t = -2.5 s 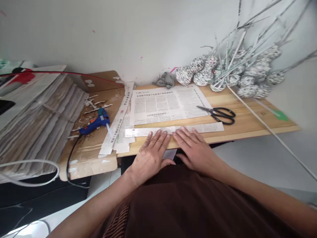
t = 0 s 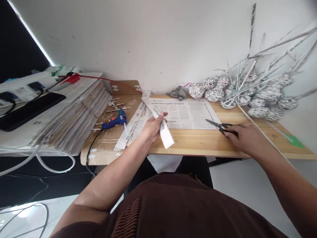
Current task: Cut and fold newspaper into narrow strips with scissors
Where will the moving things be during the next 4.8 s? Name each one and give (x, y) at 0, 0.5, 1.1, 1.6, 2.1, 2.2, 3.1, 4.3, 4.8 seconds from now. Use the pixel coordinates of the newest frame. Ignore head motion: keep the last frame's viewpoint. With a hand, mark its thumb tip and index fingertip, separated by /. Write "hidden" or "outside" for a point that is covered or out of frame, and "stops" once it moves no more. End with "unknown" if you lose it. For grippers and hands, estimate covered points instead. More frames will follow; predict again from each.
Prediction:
folded newspaper strip: (158, 119) (155, 111) (158, 111) (160, 115) (160, 116) (160, 116) (163, 120) (169, 127) (169, 126)
black scissors: (223, 128) (213, 139) (195, 164) (191, 158) (191, 158) (191, 159) (191, 162) (201, 167) (202, 166)
left hand: (165, 111)/(167, 114) (157, 97)/(160, 104) (157, 96)/(160, 101) (158, 102)/(163, 108) (160, 105)/(164, 110) (160, 105)/(164, 109) (166, 114)/(169, 117) (172, 123)/(177, 126) (170, 121)/(176, 125)
right hand: (225, 131)/(225, 130) (214, 143)/(210, 147) (199, 161)/(185, 174) (194, 149)/(180, 167) (192, 151)/(183, 167) (191, 151)/(184, 168) (189, 149)/(186, 169) (195, 153)/(188, 173) (193, 155)/(190, 172)

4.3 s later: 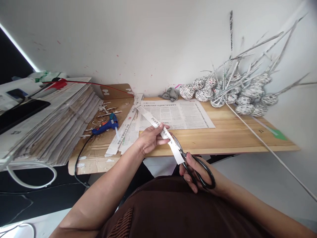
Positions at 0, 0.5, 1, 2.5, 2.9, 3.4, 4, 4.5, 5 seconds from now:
folded newspaper strip: (160, 128) (161, 128) (161, 130) (163, 131) (164, 132) (165, 132) (164, 132) (166, 133) (164, 132)
black scissors: (192, 166) (192, 165) (193, 165) (195, 162) (195, 160) (197, 161) (197, 162) (202, 164) (198, 164)
left hand: (163, 124)/(168, 128) (162, 123)/(168, 126) (167, 131)/(169, 132) (166, 127)/(171, 131) (167, 127)/(172, 130) (168, 126)/(173, 131) (167, 124)/(172, 130) (167, 126)/(175, 131) (167, 126)/(174, 132)
right hand: (186, 153)/(181, 174) (183, 155)/(182, 173) (184, 153)/(186, 174) (187, 152)/(182, 173) (188, 150)/(182, 171) (189, 150)/(183, 171) (188, 152)/(183, 173) (193, 149)/(185, 174) (189, 151)/(184, 174)

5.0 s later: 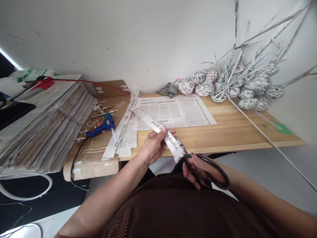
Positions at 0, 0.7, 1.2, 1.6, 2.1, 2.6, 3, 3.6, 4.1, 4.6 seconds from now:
folded newspaper strip: (163, 132) (162, 132) (168, 139) (167, 139) (168, 141) (173, 144) (171, 142) (174, 147) (176, 146) (180, 151)
left hand: (167, 125)/(174, 132) (176, 136)/(172, 135) (176, 143)/(172, 136) (176, 143)/(172, 136) (171, 135)/(169, 133) (176, 141)/(172, 135) (175, 140)/(170, 133) (173, 138)/(169, 133) (166, 132)/(164, 129) (173, 137)/(168, 132)
right hand: (191, 152)/(186, 176) (190, 149)/(183, 173) (189, 150)/(188, 178) (191, 150)/(192, 178) (190, 158)/(205, 180) (192, 151)/(189, 175) (190, 156)/(198, 177) (190, 152)/(191, 174) (194, 155)/(200, 176) (193, 153)/(196, 176)

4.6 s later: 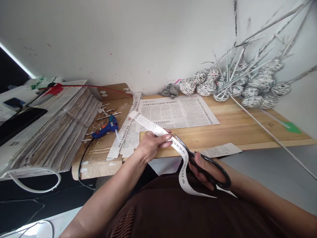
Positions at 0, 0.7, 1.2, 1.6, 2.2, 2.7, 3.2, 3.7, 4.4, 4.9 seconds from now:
folded newspaper strip: (181, 151) (185, 155) (186, 158) (189, 163) (183, 165) (180, 168) (178, 169) (174, 172) (172, 176) (167, 177)
left hand: (174, 137)/(169, 132) (175, 138)/(171, 133) (176, 138)/(171, 135) (171, 136)/(167, 133) (172, 136)/(168, 132) (173, 136)/(168, 131) (167, 133)/(164, 127) (174, 137)/(169, 132) (176, 139)/(171, 136) (178, 143)/(175, 139)
right hand: (194, 153)/(198, 176) (194, 152)/(193, 174) (190, 156)/(201, 175) (193, 154)/(198, 175) (191, 157)/(202, 175) (191, 152)/(192, 174) (189, 158)/(201, 176) (190, 153)/(195, 175) (189, 151)/(189, 174) (188, 152)/(192, 175)

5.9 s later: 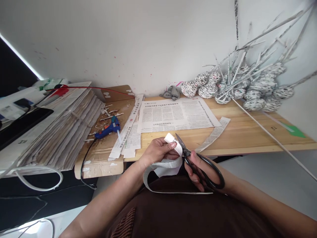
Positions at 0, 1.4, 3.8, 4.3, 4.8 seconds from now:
black scissors: (197, 165) (196, 166) (243, 125) (247, 127) (247, 127)
left hand: (180, 144)/(177, 146) (178, 153)/(176, 153) unknown
right hand: (191, 152)/(190, 175) (192, 158)/(194, 178) (239, 126)/(246, 129) (178, 128)/(160, 150) (184, 144)/(162, 157)

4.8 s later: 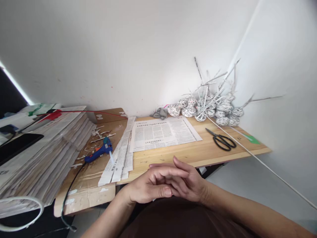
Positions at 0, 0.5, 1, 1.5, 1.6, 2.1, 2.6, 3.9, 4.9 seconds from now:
newspaper sheet: (165, 133) (162, 133) (161, 132) (166, 132) (166, 134) (166, 137) (161, 142) (158, 139) (162, 140)
left hand: (175, 194)/(189, 177) (142, 156)/(140, 155) (147, 150)/(148, 142) (144, 148)/(151, 141) (144, 150)/(152, 144) (140, 155)/(149, 149) (134, 165)/(141, 156) (138, 159)/(141, 159) (130, 155)/(126, 155)
right hand: (172, 157)/(155, 172) (190, 147)/(186, 141) (185, 139)/(186, 141) (191, 144)/(189, 145) (191, 146)/(189, 147) (171, 161)/(168, 153) (180, 157)/(175, 158) (185, 153)/(192, 159) (189, 150)/(194, 156)

